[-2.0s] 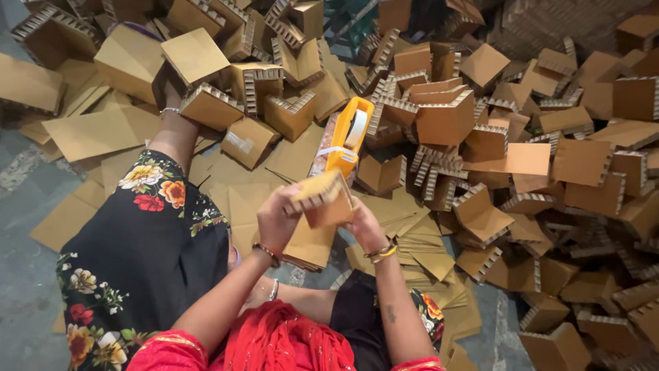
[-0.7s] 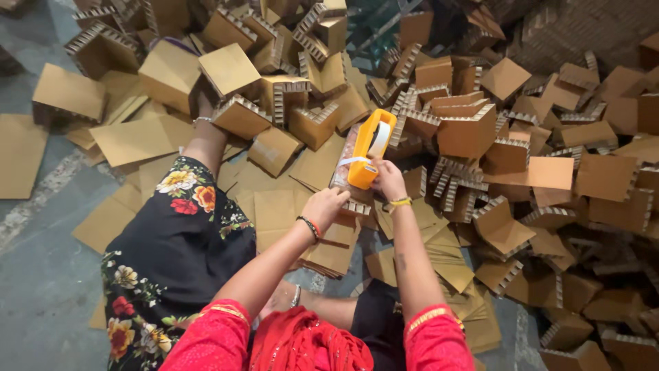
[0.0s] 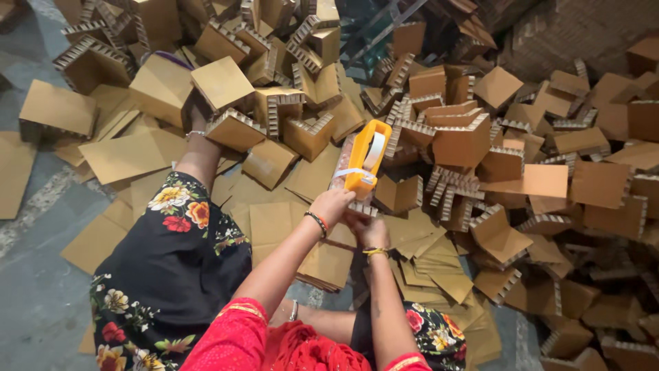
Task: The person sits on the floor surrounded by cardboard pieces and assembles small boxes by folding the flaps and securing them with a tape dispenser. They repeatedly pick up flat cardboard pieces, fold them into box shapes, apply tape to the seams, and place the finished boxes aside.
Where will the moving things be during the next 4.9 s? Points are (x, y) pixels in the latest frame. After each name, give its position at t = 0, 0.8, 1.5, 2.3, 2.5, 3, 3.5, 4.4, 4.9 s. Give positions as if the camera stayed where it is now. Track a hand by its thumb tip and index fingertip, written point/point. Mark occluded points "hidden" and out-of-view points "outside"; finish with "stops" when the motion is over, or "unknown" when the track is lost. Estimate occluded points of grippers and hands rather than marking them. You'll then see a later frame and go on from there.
honeycomb cardboard corner piece: (357, 212) (355, 209) (352, 226) (355, 216) (353, 213) (358, 215) (358, 213) hidden hidden
honeycomb cardboard corner piece: (398, 193) (398, 193) (398, 193) (398, 193) (398, 193) (398, 193) (398, 193) (401, 183) (367, 232)
left hand: (346, 205)/(348, 201) (345, 206)/(351, 197) (347, 231)/(363, 212) (346, 216)/(347, 194) (347, 215)/(346, 192) (343, 215)/(344, 195) (343, 210)/(345, 193) (241, 127)/(207, 108) (309, 216)/(307, 208)
right hand: (349, 217)/(352, 215) (361, 197)/(357, 196) (360, 238)/(361, 213) (367, 160)/(369, 172) (367, 196)/(365, 209) (350, 220)/(367, 204) (362, 187)/(363, 193) (396, 200)/(406, 189) (378, 237)/(380, 213)

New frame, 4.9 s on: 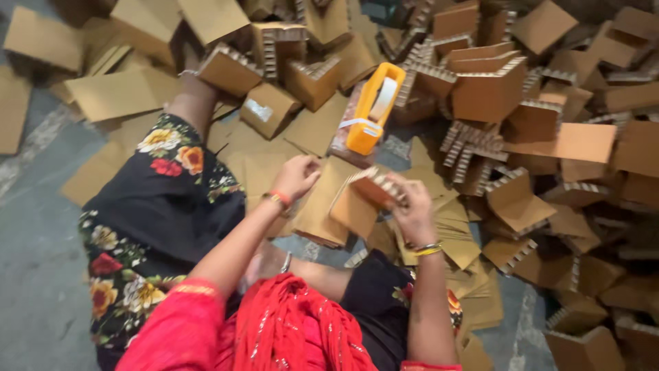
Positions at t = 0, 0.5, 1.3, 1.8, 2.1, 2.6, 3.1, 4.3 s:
honeycomb cardboard corner piece: (366, 201) (328, 217) (346, 210) (346, 212) (343, 212) (332, 202) (335, 201) (351, 177)
flat tan cardboard sheet: hidden (408, 185) (408, 185) (426, 184) (450, 183) (335, 226) (338, 224) (343, 199)
left hand: (317, 174)/(315, 166) (333, 173)/(327, 161) (337, 209)/(342, 193) (339, 206)/(342, 190) (341, 206)/(344, 189) (325, 203)/(344, 187) (343, 208)/(346, 189) (346, 160)/(346, 164)
right hand: (388, 201)/(391, 176) (354, 212)/(358, 197) (403, 190)/(441, 168) (446, 184)/(464, 172) (480, 184)/(487, 178) (335, 211)/(337, 190) (346, 204)/(354, 181) (378, 151)/(377, 166)

